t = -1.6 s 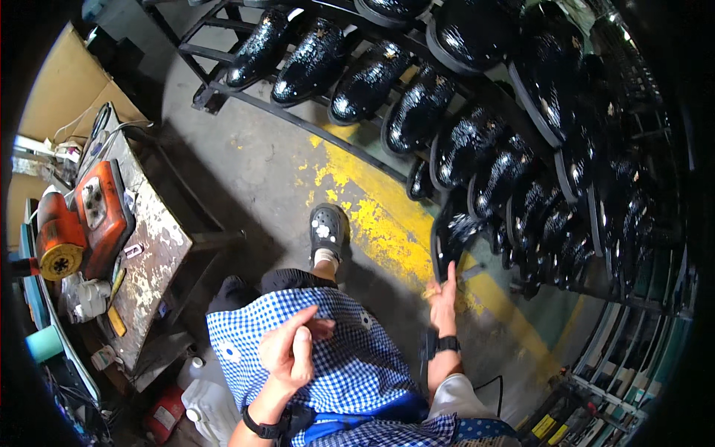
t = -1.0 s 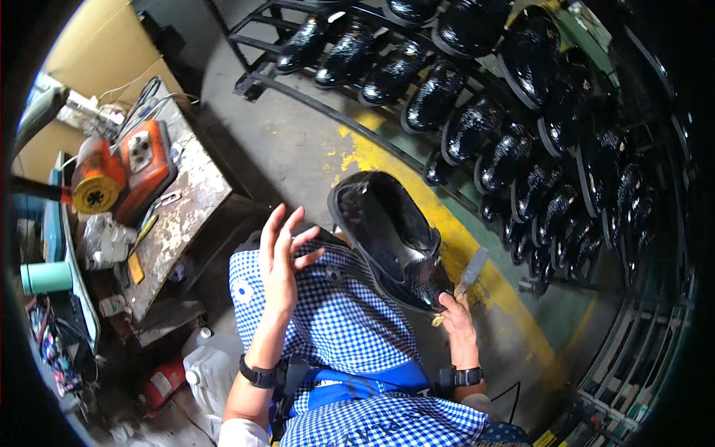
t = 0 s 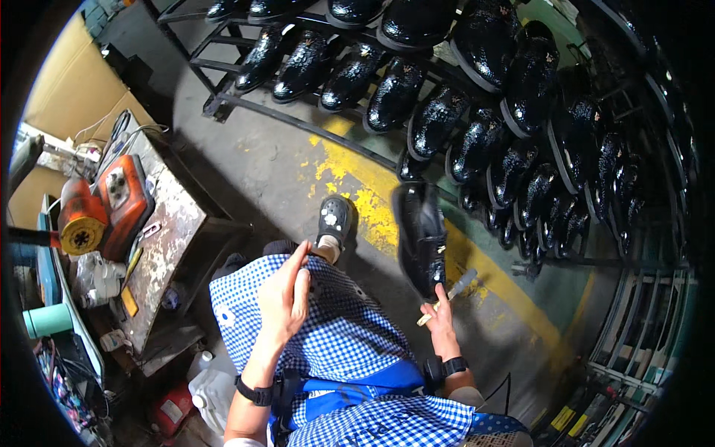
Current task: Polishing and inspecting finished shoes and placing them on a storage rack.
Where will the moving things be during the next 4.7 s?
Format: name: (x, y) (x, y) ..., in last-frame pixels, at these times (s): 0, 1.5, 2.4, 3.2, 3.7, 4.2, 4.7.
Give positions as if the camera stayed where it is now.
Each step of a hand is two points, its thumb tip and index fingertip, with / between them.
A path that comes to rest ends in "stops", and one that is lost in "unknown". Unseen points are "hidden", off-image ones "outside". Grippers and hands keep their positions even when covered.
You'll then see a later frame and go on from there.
glossy black loafer: (421, 240) hidden (439, 188) stops
glossy black loafer: hidden (472, 232) (316, 262) (128, 162) (82, 152) (72, 153) (155, 214)
small gray-headed brush with yellowish handle: (449, 296) (480, 270) (424, 282) (193, 169) (122, 146) (106, 147) (230, 258)
left hand: (300, 270)/(301, 244) (330, 260)/(334, 244) (234, 257)/(246, 230) (239, 276)/(222, 258) (239, 279)/(231, 268) (247, 276)/(236, 261) (186, 295)/(169, 274)
right hand: (439, 283)/(435, 289) (472, 257)/(458, 265) (408, 296)/(406, 294) (175, 170)/(177, 193) (105, 150)/(111, 155) (97, 147)/(95, 165) (224, 265)/(219, 278)

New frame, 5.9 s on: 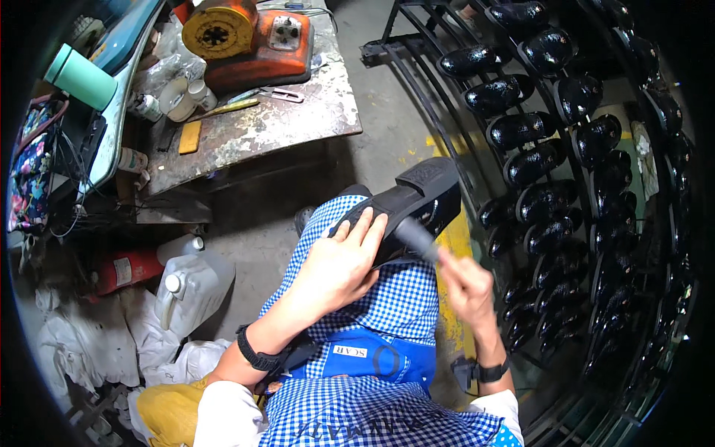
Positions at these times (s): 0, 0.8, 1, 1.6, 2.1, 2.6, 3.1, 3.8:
glossy black loafer: (404, 212) (412, 213) (406, 214) (406, 215) (375, 192) (440, 213) (494, 271) (415, 55)
small gray-headed brush with yellowish handle: (430, 248) (447, 242) (439, 246) (424, 267) (524, 241) (490, 304) (500, 325) (470, 88)
left hand: (371, 271)/(380, 216) (371, 270)/(383, 215) (371, 271)/(387, 219) (371, 273)/(385, 219) (349, 217)/(349, 185) (398, 227)/(422, 226) (465, 290)/(466, 267) (370, 216)/(374, 199)
right hand: (451, 264)/(449, 244) (466, 258)/(462, 237) (455, 266)/(453, 246) (449, 274)/(447, 253) (507, 254)/(511, 245) (465, 305)/(464, 287) (476, 321)/(482, 306) (439, 97)/(468, 72)

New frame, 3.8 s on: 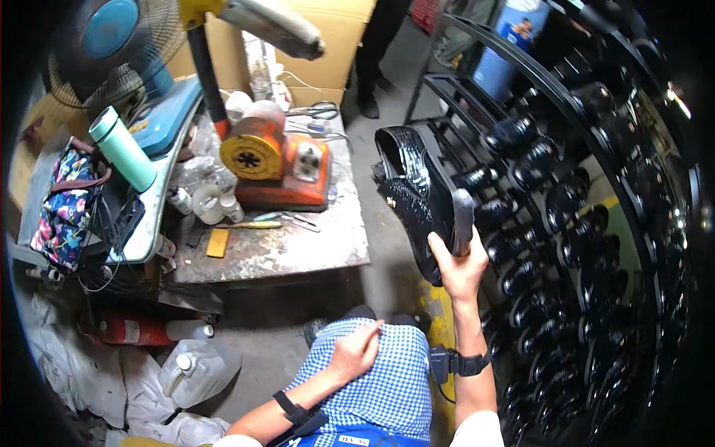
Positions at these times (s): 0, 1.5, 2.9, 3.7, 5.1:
glossy black loafer: (417, 201) (328, 104) (481, 402) hidden hidden
small gray-headed brush with yellowish handle: (461, 229) (354, 85) (473, 431) hidden (482, 404)
left hand: (374, 336)/(378, 323) (361, 332)/(366, 323) (357, 318)/(364, 308) (361, 322)/(369, 317) (356, 328)/(365, 324)
right hand: (435, 240)/(460, 213) (343, 110)/(363, 101) (474, 420)/(473, 414) (495, 410)/(495, 406) (472, 399)/(469, 407)

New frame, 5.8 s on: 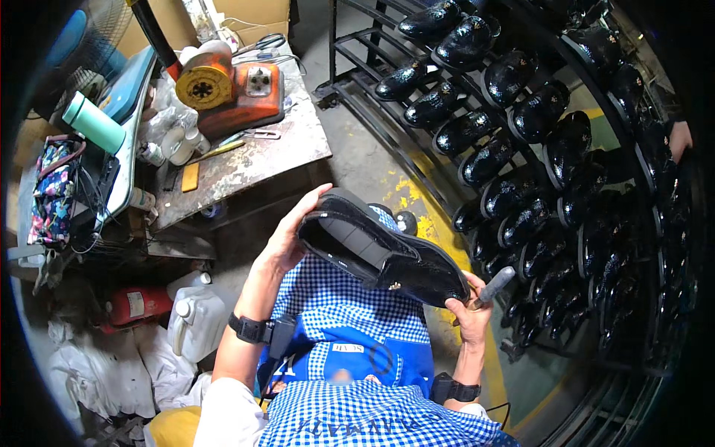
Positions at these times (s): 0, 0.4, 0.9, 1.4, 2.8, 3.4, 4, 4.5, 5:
glossy black loafer: (382, 250) (384, 239) (357, 107) (292, 35) (411, 201) (481, 336) hidden hidden (494, 289)
glossy black loafer: hidden hidden hidden hidden hidden (515, 308) hidden hidden (494, 335)
small gray-headed brush with yellowish handle: (489, 293) (488, 281) (427, 161) (350, 64) (481, 292) (454, 379) hidden hidden (458, 376)
left hand: (308, 191)/(332, 189) (296, 188)/(324, 181) (344, 233)/(346, 223) (345, 229)/(346, 222) (325, 227)/(332, 222) (333, 214)/(339, 209) (395, 252)/(400, 252) (396, 252)/(397, 255) (391, 247)/(394, 249)
right hand: (445, 303)/(464, 273) (446, 293)/(458, 260) (408, 146)/(407, 159) (331, 45)/(333, 58) (445, 272)/(472, 251) (461, 366)/(449, 365) (486, 305)/(479, 306) (505, 312)/(493, 310) (467, 369)/(455, 357)

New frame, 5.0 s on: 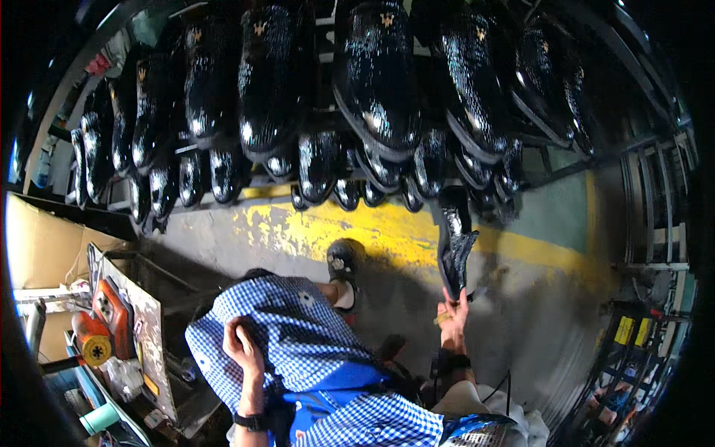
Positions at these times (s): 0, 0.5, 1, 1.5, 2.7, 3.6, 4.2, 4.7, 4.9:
glossy black loafer: (455, 240) (317, 286) (173, 331) (98, 272) (70, 300) (250, 340) (464, 230) hidden hidden
small gray-headed brush with yellowish handle: (464, 302) (419, 304) (275, 294) (137, 256) (91, 280) (394, 273) (470, 281) (464, 222) (461, 229)
left hand: (236, 325)/(243, 321) (217, 320)/(224, 301) (156, 341)/(168, 317) (194, 343)/(183, 334) (190, 343)/(183, 336) (194, 341)/(199, 307) (271, 307)/(275, 297) (284, 318)/(289, 310) (288, 316)/(293, 309)
right hand: (467, 288)/(443, 289) (412, 304)/(403, 325) (267, 305)/(269, 303) (122, 259)/(133, 257) (103, 310)/(85, 274) (369, 317)/(368, 264) (462, 267)/(459, 271) (465, 208)/(460, 215) (470, 208)/(479, 199)

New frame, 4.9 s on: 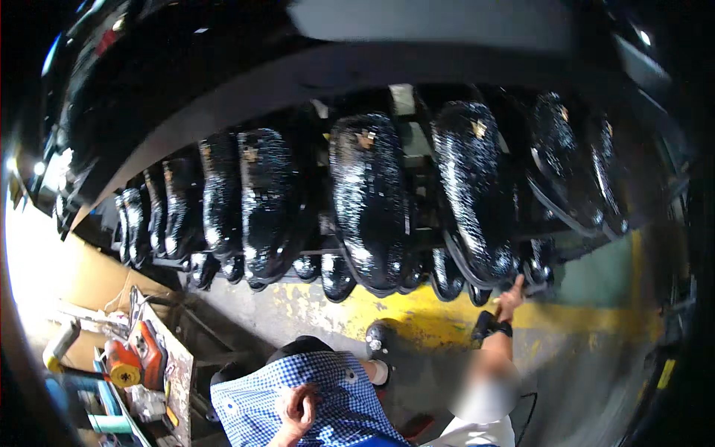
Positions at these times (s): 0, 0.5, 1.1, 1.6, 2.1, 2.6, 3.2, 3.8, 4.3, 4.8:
glossy black loafer: hidden (522, 281) (374, 361) (248, 417) (232, 410) (243, 407) (240, 345) (195, 313) (126, 319) (103, 319)
small gray-headed brush with yellowish handle: (497, 309) (481, 335) (451, 379) (324, 391) (290, 389) (308, 391) (310, 357) (233, 322) (151, 319) (123, 314)
left hand: (304, 394)/(310, 388) (310, 392)/(311, 385) (264, 376)/(271, 362) (186, 407)/(200, 394) (185, 415)/(205, 402) (184, 405)/(208, 393) (209, 398)/(217, 391) (218, 397)/(221, 391) (212, 393)/(215, 390) (211, 395)/(215, 398)
right hand: (508, 286)/(517, 275) (528, 294)/(520, 298) (432, 397)/(438, 392) (310, 416)/(313, 375) (274, 402)/(286, 376) (290, 403)/(292, 384) (295, 385)/(294, 363) (224, 334)/(231, 325) (144, 315)/(150, 322) (112, 312)/(121, 317)

